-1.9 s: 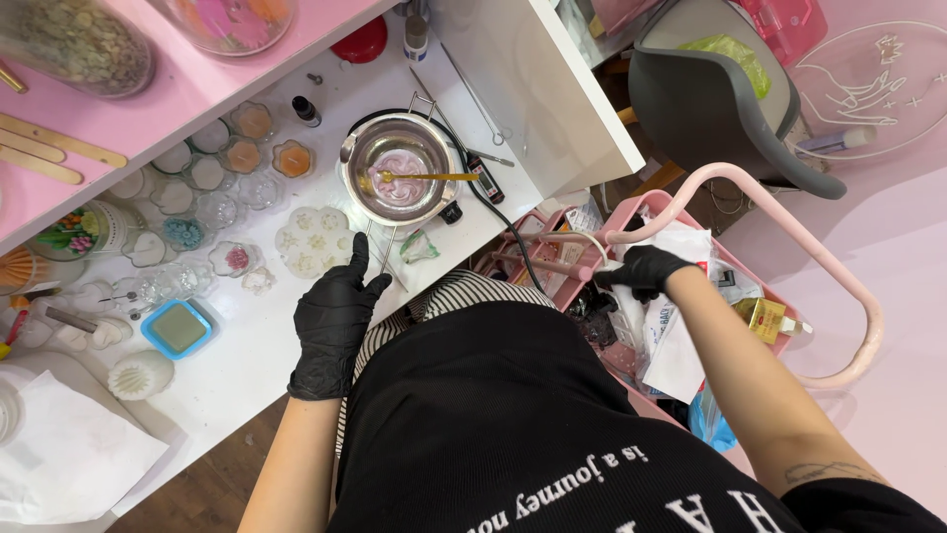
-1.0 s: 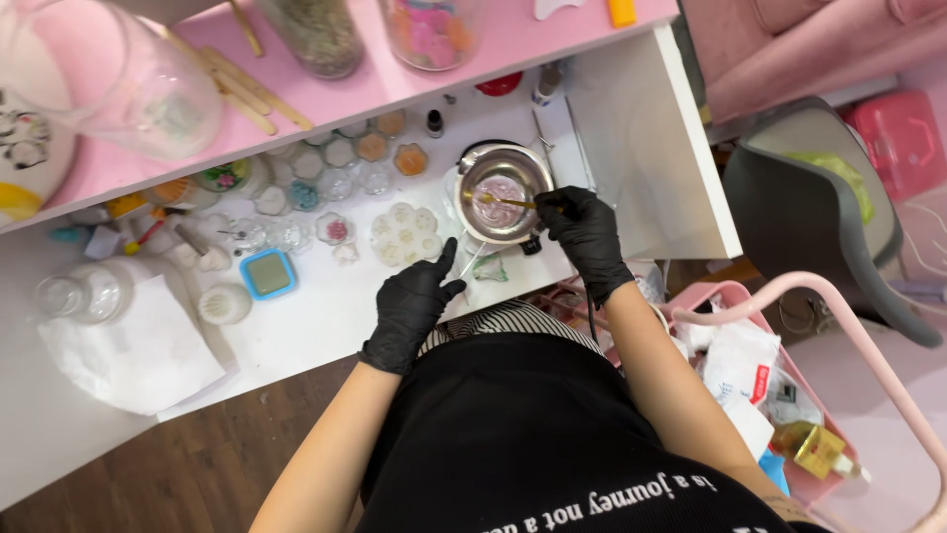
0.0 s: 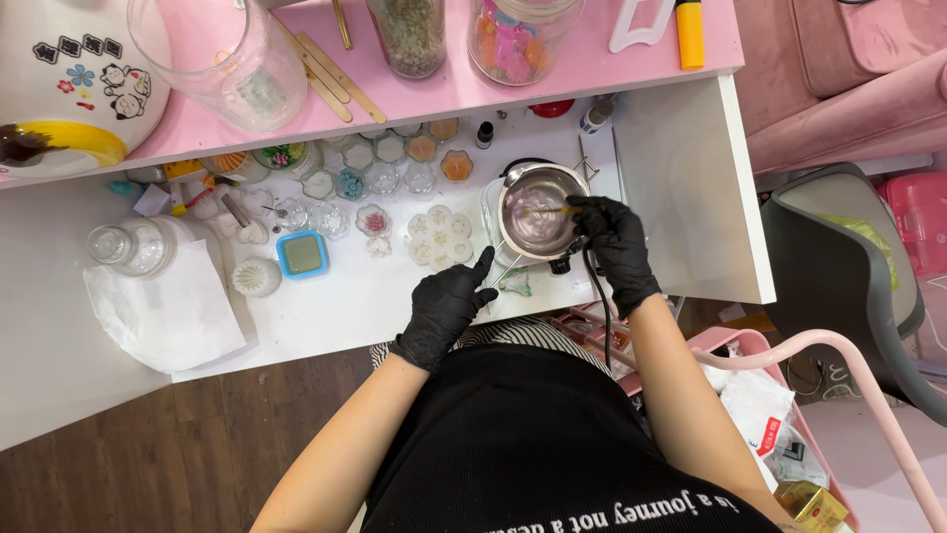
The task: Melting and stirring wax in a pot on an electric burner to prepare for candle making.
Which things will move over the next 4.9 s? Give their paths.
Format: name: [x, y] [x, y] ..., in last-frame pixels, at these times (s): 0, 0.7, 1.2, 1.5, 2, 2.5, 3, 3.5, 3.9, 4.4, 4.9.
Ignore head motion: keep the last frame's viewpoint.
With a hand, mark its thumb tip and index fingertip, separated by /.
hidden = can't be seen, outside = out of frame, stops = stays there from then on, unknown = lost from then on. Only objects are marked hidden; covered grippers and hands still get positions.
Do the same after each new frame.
long gold stirring spoon: [556, 210] [566, 205] [577, 215] [568, 218] [569, 198] [554, 225] [562, 196] [538, 213] [553, 221] [564, 197] [570, 213]
right hand: [592, 211]/[583, 198] [605, 203]/[594, 193] [608, 201]/[595, 198] [603, 205]/[588, 200] [608, 197]/[594, 190] [585, 215]/[573, 204] [583, 204]/[569, 190] [573, 207]/[558, 198] [581, 198]/[565, 198] [597, 200]/[583, 191] [601, 203]/[587, 197]

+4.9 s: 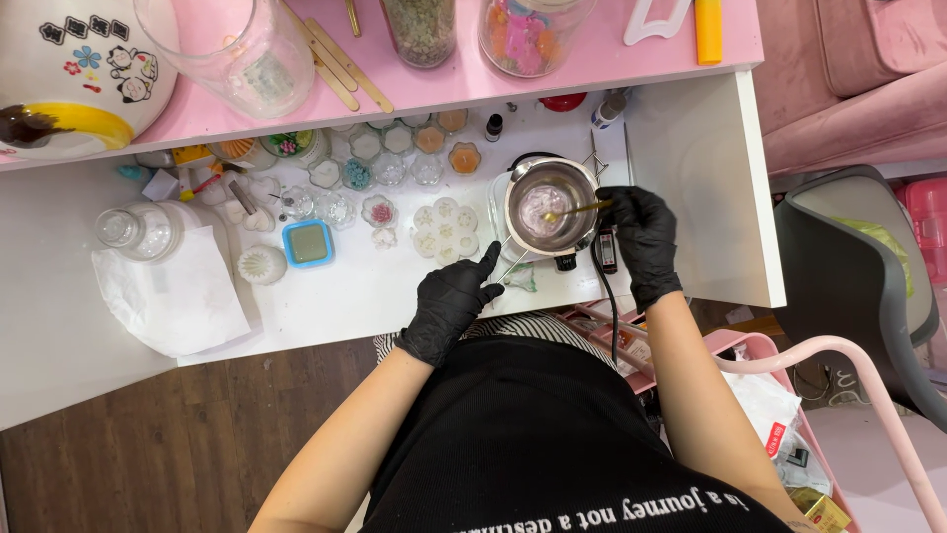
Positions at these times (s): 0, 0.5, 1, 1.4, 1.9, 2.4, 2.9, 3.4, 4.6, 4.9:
long gold stirring spoon: [579, 209] [581, 192] [569, 219] [576, 217] [587, 194] [561, 217] [588, 206] [587, 197] [604, 220] [600, 199]
left hand: [497, 293]/[497, 243] [496, 294]/[496, 244] [495, 293]/[494, 244] [497, 294]/[495, 243] [497, 294]/[496, 244] [498, 293]/[496, 243] [499, 293]/[497, 243] [503, 292]/[500, 240] [512, 279]/[497, 263] [512, 278]/[500, 260]
right hand: [611, 200]/[596, 193] [620, 190]/[609, 181] [603, 197]/[588, 196] [608, 196]/[594, 197] [623, 193]/[610, 189] [607, 202]/[593, 198] [621, 195]/[612, 191] [614, 197]/[602, 188] [637, 211]/[624, 208] [642, 205]/[630, 200]

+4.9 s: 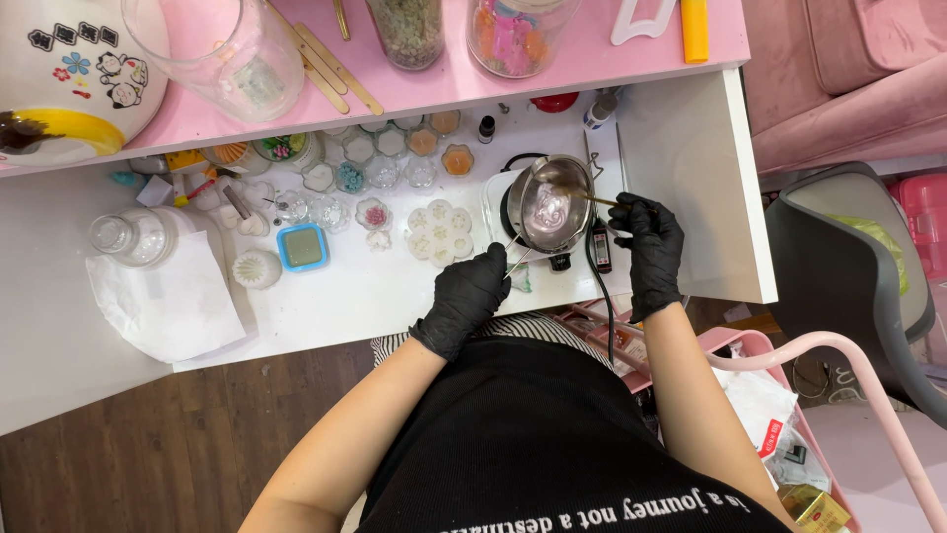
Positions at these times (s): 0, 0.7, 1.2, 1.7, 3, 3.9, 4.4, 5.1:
steel melting pot with wire handle: [552, 203] [552, 204] [553, 203] [552, 204] [536, 196] [535, 185] stops
long gold stirring spoon: [595, 200] [606, 209] [598, 216] [602, 210] [608, 215] [625, 218] [629, 216] [638, 226]
right hand: [636, 206]/[624, 201] [639, 198]/[626, 196] [637, 201]/[623, 201] [639, 207]/[622, 204] [646, 211]/[633, 206] [673, 237]/[661, 227] [678, 237]/[664, 227] [681, 242]/[665, 232]

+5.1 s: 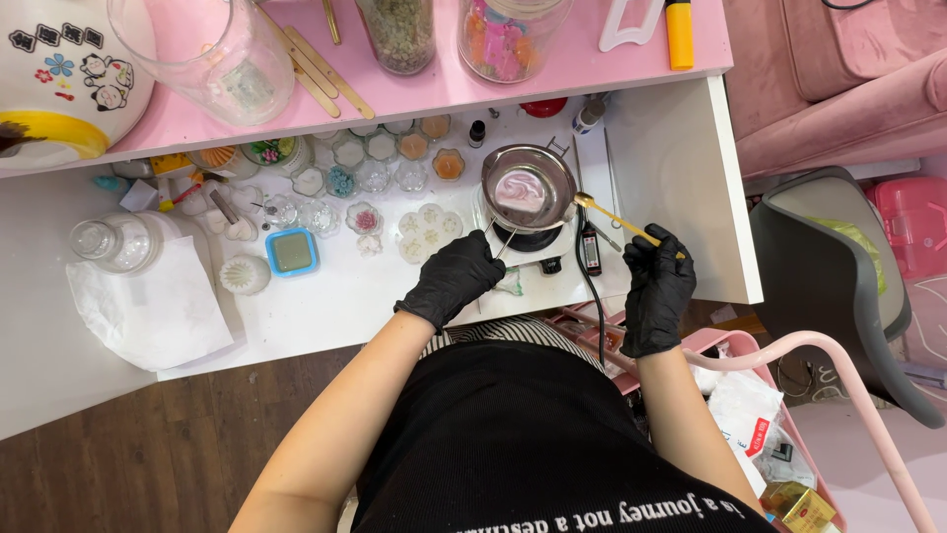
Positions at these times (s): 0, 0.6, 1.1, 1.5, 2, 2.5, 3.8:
steel melting pot with wire handle: [528, 188] [528, 187] [530, 188] [542, 203] stops
long gold stirring spoon: [627, 225] [613, 238] [618, 233] [635, 226] [624, 226] [587, 240] [562, 247]
left hand: [499, 265]/[484, 257] [503, 265]/[486, 258] [505, 269]/[485, 260] [506, 284]/[489, 271] stops
right hand: [670, 241]/[654, 231] [659, 249]/[643, 240] [663, 248]/[650, 239] [681, 244]/[665, 233] [657, 231]/[654, 224] [602, 241]/[601, 232] [583, 251]/[583, 244]

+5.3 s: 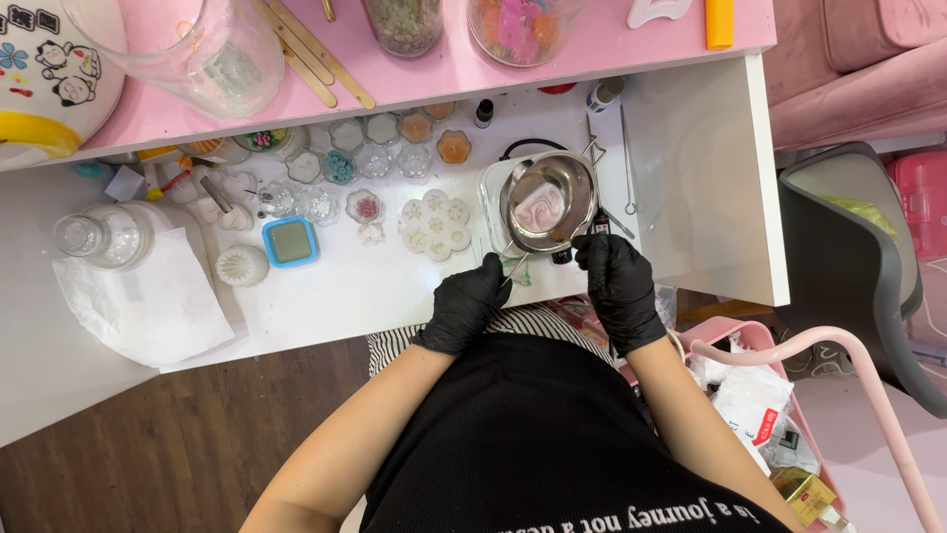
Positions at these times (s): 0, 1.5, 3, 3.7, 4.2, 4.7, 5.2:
long gold stirring spoon: [567, 241] [586, 232] [585, 223] [550, 245] [539, 208] [525, 249] [630, 190]
right hand: [593, 243]/[582, 242] [627, 240]/[612, 238] [618, 219]/[609, 220] [573, 257]/[566, 252] [573, 222]/[553, 220] [534, 269]/[529, 251] [658, 199]/[646, 190]

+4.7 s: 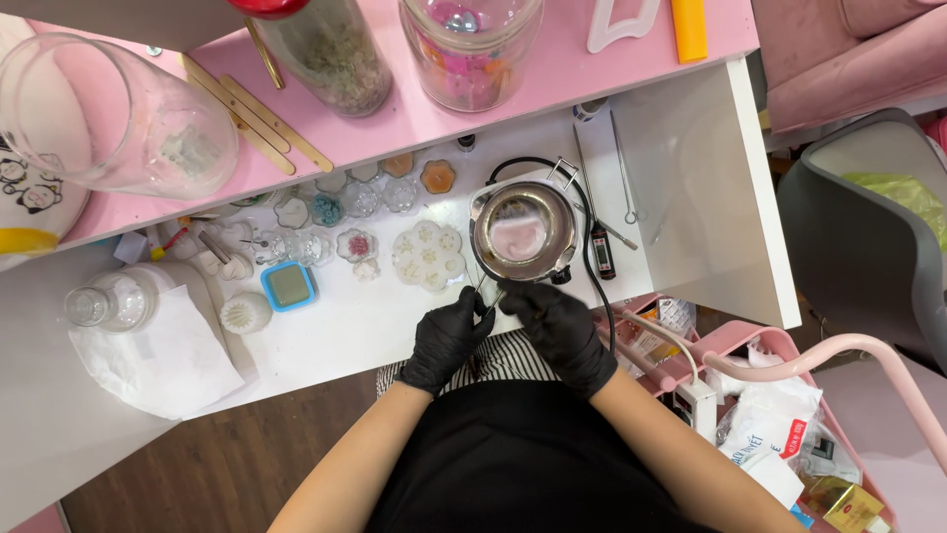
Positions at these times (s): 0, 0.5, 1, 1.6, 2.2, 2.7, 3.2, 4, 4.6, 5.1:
long gold stirring spoon: [503, 287] [606, 216] [576, 215] [590, 238] [595, 234] [584, 266] [563, 253] [582, 259] [570, 239] [566, 252]
right hand: [514, 307]/[508, 290] [635, 224]/[622, 214] [609, 224]/[595, 217] [608, 234]/[595, 227] [631, 238]/[616, 224] [618, 278]/[603, 264] [581, 261]/[568, 244] [600, 268]/[589, 252] [604, 266]/[573, 243] [599, 264]/[577, 248]

